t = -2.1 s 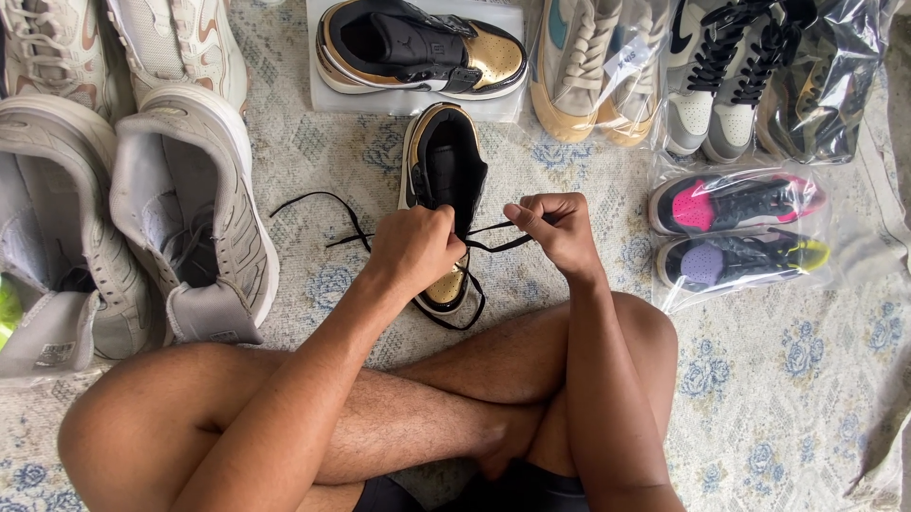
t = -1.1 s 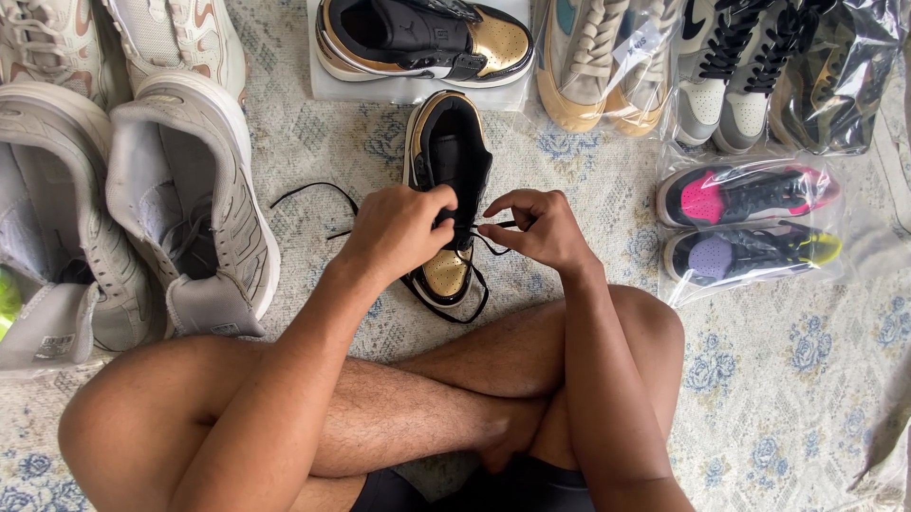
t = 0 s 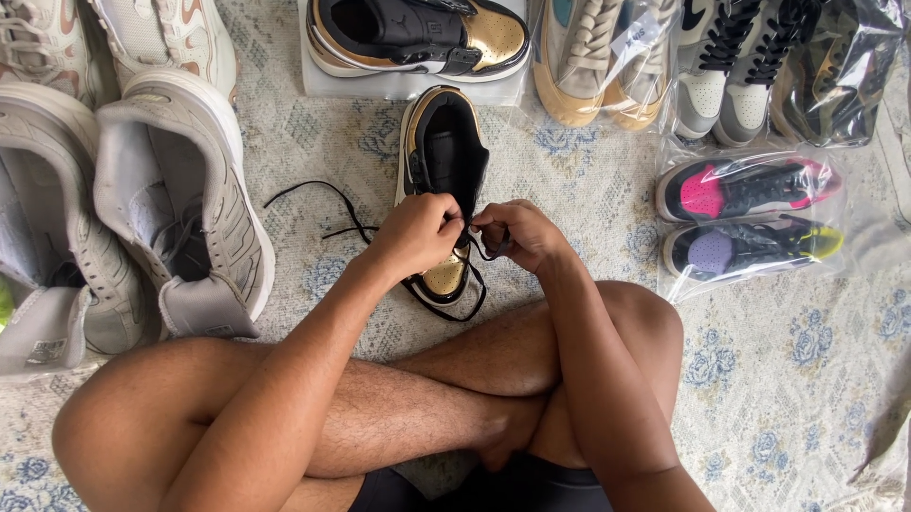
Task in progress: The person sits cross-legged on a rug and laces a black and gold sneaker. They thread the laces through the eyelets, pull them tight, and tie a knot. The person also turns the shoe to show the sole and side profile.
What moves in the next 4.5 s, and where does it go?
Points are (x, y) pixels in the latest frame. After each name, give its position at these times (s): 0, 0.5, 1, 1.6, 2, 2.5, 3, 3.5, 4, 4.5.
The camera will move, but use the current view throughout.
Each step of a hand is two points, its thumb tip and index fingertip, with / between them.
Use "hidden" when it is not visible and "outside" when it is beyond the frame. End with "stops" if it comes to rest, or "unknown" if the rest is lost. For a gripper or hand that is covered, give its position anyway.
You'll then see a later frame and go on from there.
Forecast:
left hand: (457, 228)/(456, 233) (455, 224)/(453, 231) (457, 225)/(456, 227) (445, 230)/(440, 235) (419, 222)/(418, 231) (446, 224)/(450, 219) (455, 228)/(452, 228) (440, 228)/(438, 233) (455, 228)/(457, 224) (454, 230)/(448, 233)
right hand: (481, 216)/(508, 230) (474, 224)/(483, 241) (474, 228)/(471, 236) (492, 195)/(491, 211) (486, 198)/(487, 215) (485, 230)/(482, 229) (488, 216)/(483, 217) (500, 194)/(498, 218) (492, 199)/(493, 215) (490, 200)/(489, 214)

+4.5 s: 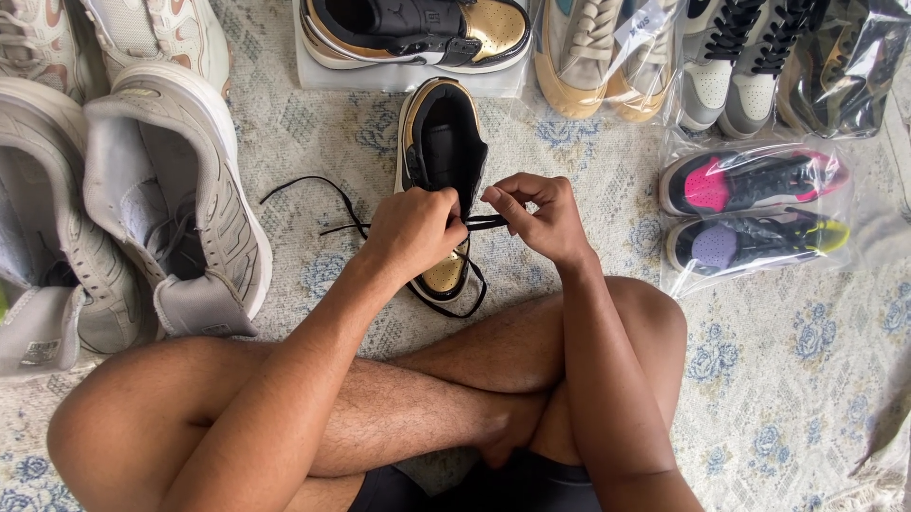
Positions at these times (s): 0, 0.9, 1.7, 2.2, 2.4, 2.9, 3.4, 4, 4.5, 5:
black and gold sneaker: (441, 186) (441, 186) (443, 185) (449, 168) (445, 156) (459, 124) (443, 117) (455, 155) (476, 152) (466, 151)
black shoelace: (470, 223) (451, 227) (457, 225) (484, 229) (484, 228) (475, 228) (478, 199) (489, 231) (501, 210) (503, 212)
left hand: (454, 224)/(447, 226) (418, 224)/(402, 229) (448, 186)/(395, 148) (480, 193)/(373, 73) (467, 186)/(369, 71) (473, 186)/(387, 69) (456, 168)/(342, 60) (452, 184)/(410, 68) (486, 162)/(402, 76) (503, 198)/(491, 194)
right hand: (491, 193)/(489, 208) (471, 193)/(470, 209) (491, 181)/(477, 185) (518, 173)/(505, 185) (512, 174)/(494, 178) (503, 183)/(494, 165) (505, 194)/(513, 201) (523, 226)/(480, 161) (528, 198)/(516, 129) (504, 203)/(504, 136)

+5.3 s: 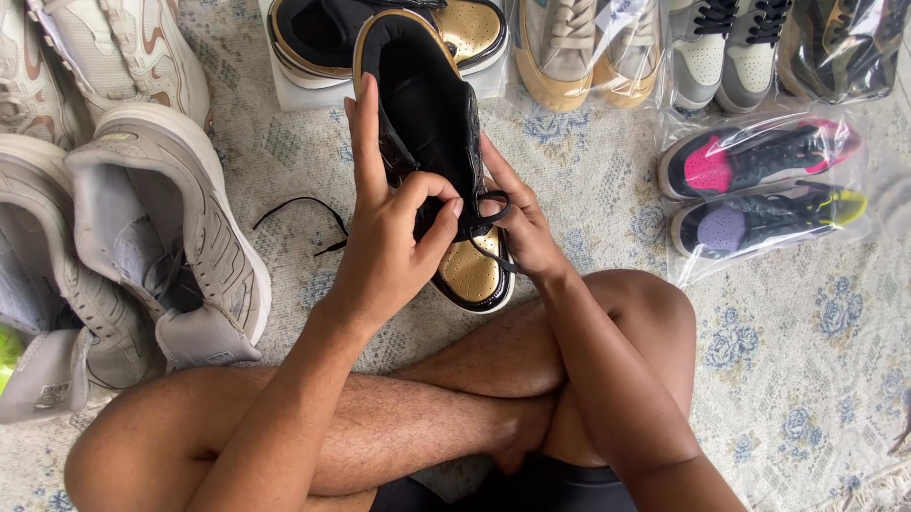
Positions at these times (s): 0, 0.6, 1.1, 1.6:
black and gold sneaker: (433, 159) (454, 160) (455, 158) (435, 165)
black shoelace: (475, 216) (457, 204) (459, 215) (458, 227)
left hand: (464, 203)/(449, 200) (430, 209)/(426, 195) (446, 206)/(441, 197) (456, 212)/(441, 217)
right hand: (485, 208)/(478, 138) (506, 202)/(487, 125) (500, 205)/(498, 127) (479, 220)/(479, 144)

